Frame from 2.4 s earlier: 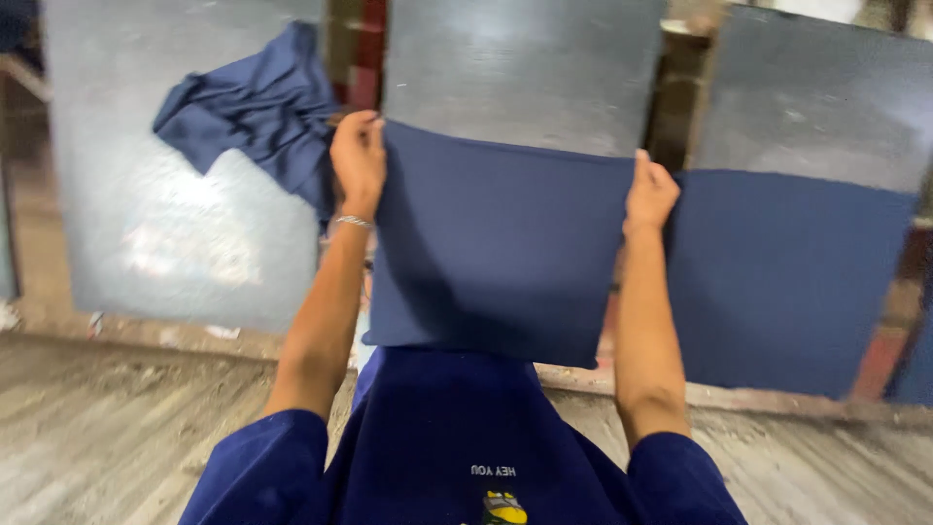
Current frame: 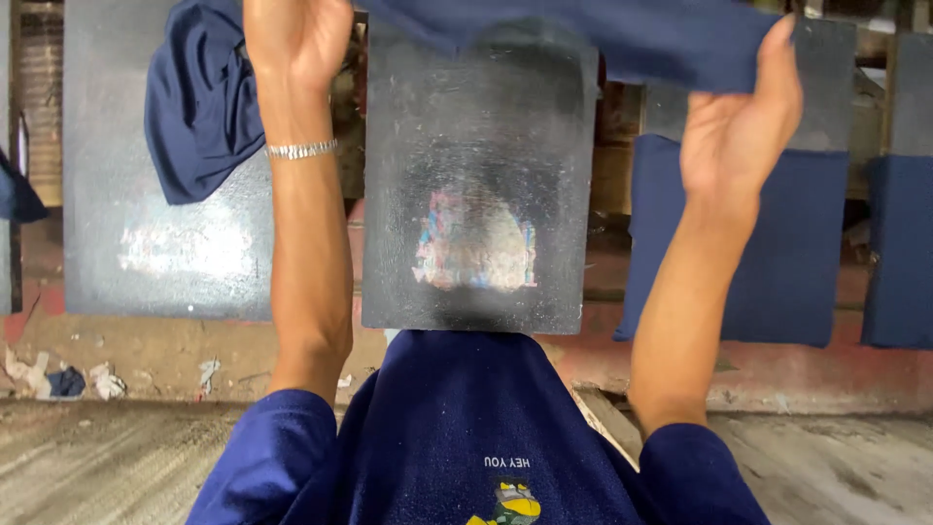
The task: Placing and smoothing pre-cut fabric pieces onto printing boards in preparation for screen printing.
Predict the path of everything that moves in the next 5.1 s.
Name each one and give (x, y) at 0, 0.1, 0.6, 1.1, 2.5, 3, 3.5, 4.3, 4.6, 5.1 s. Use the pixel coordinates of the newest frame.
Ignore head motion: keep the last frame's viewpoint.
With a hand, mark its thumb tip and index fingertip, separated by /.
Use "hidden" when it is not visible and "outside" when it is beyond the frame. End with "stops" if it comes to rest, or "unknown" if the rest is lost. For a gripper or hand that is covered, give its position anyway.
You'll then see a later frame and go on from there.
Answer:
navy fabric piece: (583, 32) (519, 42) (480, 141) (473, 218) (490, 204) (476, 210) (488, 222) stops
navy fabric piece: (201, 102) (201, 102) (201, 102) (201, 102) (201, 102) (84, 80) outside outside outside outside
right hand: (780, 31)/(769, 18) (712, 65)/(733, 79) (595, 223)/(594, 220) (589, 305)/(598, 305) (495, 226)/(525, 196) (421, 128)/(443, 114) (127, 182)/(58, 187) (138, 302)/(134, 313) (92, 325)/(131, 336) (90, 66)/(168, 75)

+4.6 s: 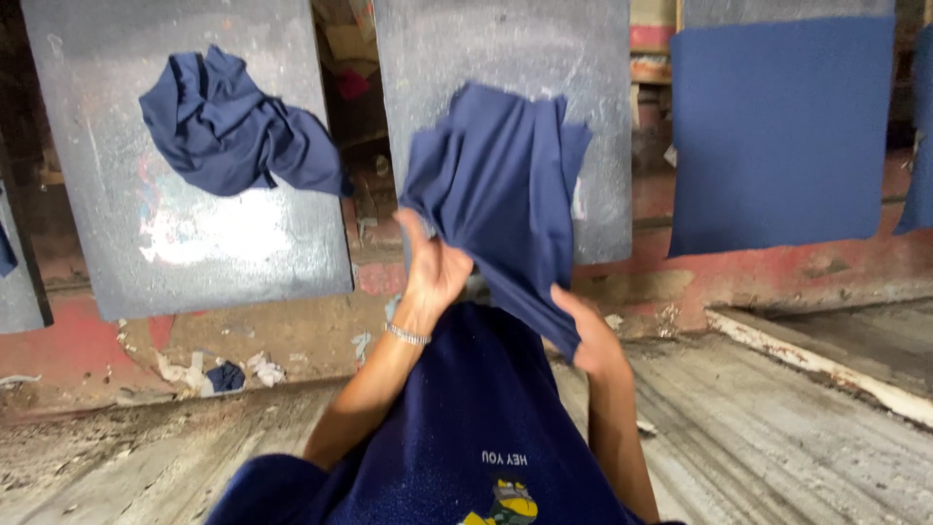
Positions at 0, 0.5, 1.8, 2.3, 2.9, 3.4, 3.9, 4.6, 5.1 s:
navy fabric piece: (503, 197) (598, 103) (510, 130) (511, 188) (517, 165) (504, 143) (508, 156) stops
navy fabric piece: (236, 128) (236, 128) (236, 128) (236, 128) (236, 128) (236, 128) (270, 131) (193, 179) (142, 253)
left hand: (412, 204)/(459, 192) outside (402, 232)/(383, 216) (412, 293)/(392, 277) (410, 292)/(397, 278) (368, 272)/(374, 261) (195, 135)/(177, 97) (103, 244)/(112, 249) outside
right hand: (548, 276)/(550, 286) outside (643, 195)/(642, 193) (653, 247)/(650, 243) (639, 243)/(659, 236) (514, 101)/(542, 59) (247, 226)/(246, 227) (119, 243)/(96, 239) (123, 296)/(161, 243)

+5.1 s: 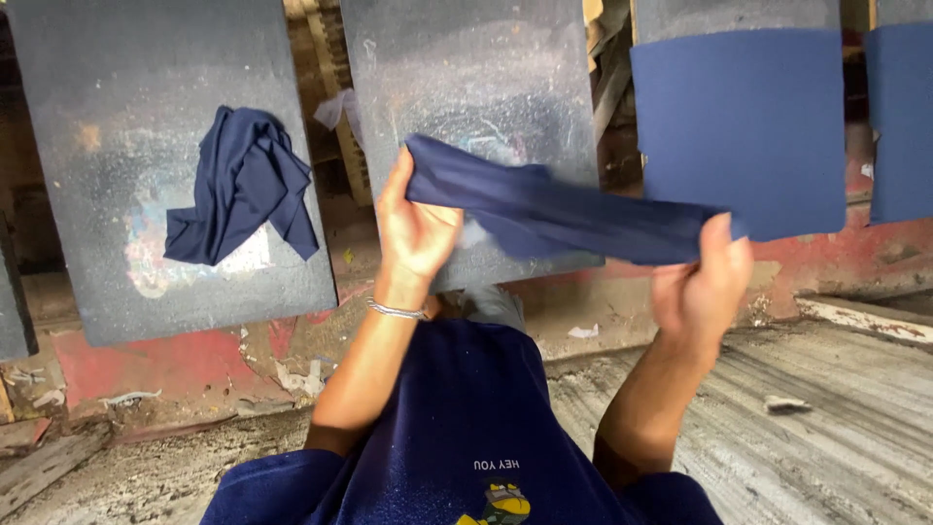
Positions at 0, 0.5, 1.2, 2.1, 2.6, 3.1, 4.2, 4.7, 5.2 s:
navy fabric piece: (561, 211) outside (475, 70) (488, 205) (493, 191) (492, 150) (481, 175) stops
navy fabric piece: (245, 187) (245, 187) (245, 187) (245, 187) (245, 187) (245, 187) (273, 214) (214, 268) (84, 1)
right hand: (715, 216)/(706, 179) outside (605, 142)/(605, 140) (628, 260)/(625, 259) (614, 263)/(613, 263) (513, 174)/(536, 137) (190, 256)/(147, 260) (215, 271)/(213, 236) outside

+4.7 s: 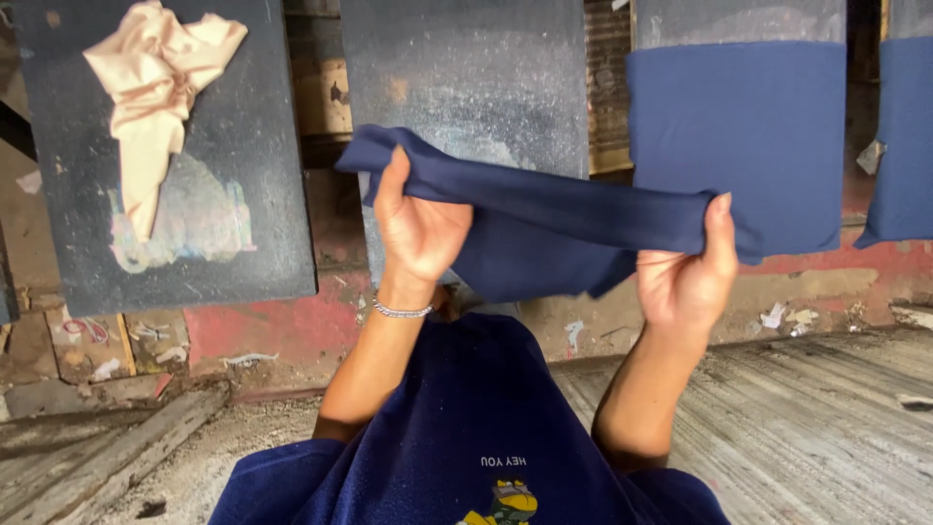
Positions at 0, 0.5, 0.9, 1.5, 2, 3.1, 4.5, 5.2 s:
navy fabric piece: (542, 216) outside outside (468, 82) (477, 172) (478, 153) (467, 171) (467, 171)
cream fabric piece: (155, 95) (155, 95) (155, 95) (155, 95) (155, 95) (155, 95) outside outside
left hand: (401, 151)/(427, 138) outside (339, 39)/(309, 44) (357, 188)/(339, 173) (362, 277)/(346, 263) (463, 226)/(447, 195) (29, 251)/(29, 253) (34, 266)/(69, 248)
right hand: (725, 198)/(708, 169) outside (630, 56)/(639, 56) (600, 175)/(601, 176) (613, 249)/(611, 253) (514, 196)/(543, 165) (18, 258)/(53, 282) (75, 275)/(87, 271)

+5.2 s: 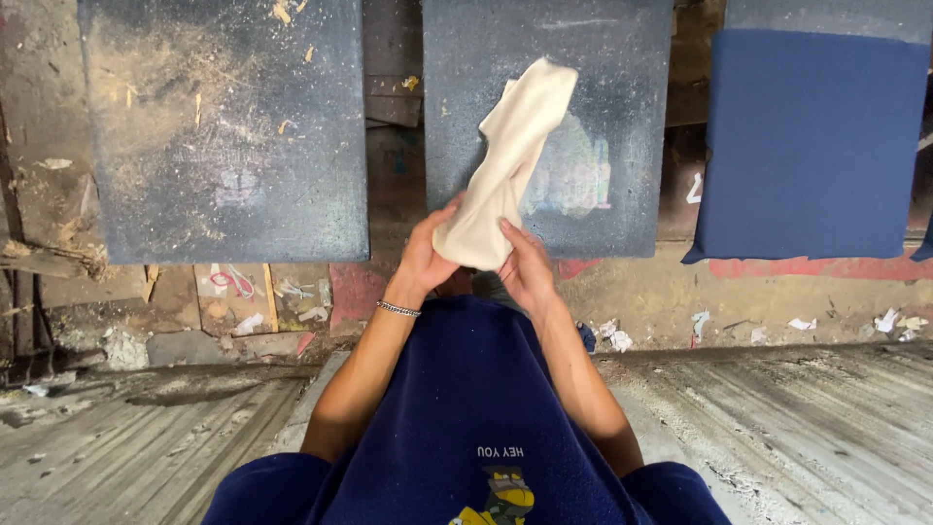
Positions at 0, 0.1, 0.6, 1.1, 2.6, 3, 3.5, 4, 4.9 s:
cream fabric piece: (507, 163) (511, 167) (549, 225) (593, 170) (520, 60) (528, 134) (528, 168) (533, 172) (546, 157)
left hand: (458, 208)/(468, 193) (467, 201)/(483, 200) (430, 145)/(497, 129) (494, 81)/(499, 47) (412, 154)/(390, 143) (410, 239)/(388, 228) (415, 275)/(395, 265) (420, 260)/(403, 248) (456, 93)/(430, 47)
right hand: (501, 218)/(495, 217) (500, 227)/(490, 227) (632, 256)/(626, 230) (714, 167)/(706, 170) (664, 145)/(657, 146) (674, 218)/(666, 218) (674, 253)/(664, 252) (666, 253)/(673, 249) (565, 35)/outside

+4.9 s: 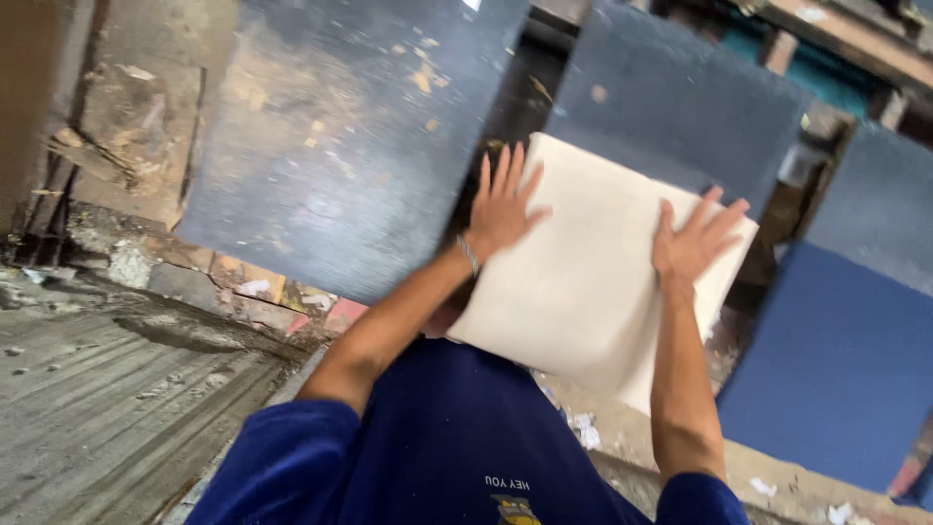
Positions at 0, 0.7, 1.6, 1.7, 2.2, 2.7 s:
left hand: (548, 214)/(541, 167) (22, 157)/(58, 141) outside outside outside outside
right hand: (663, 204)/(715, 188) (309, 177)/(360, 181) outside outside outside outside

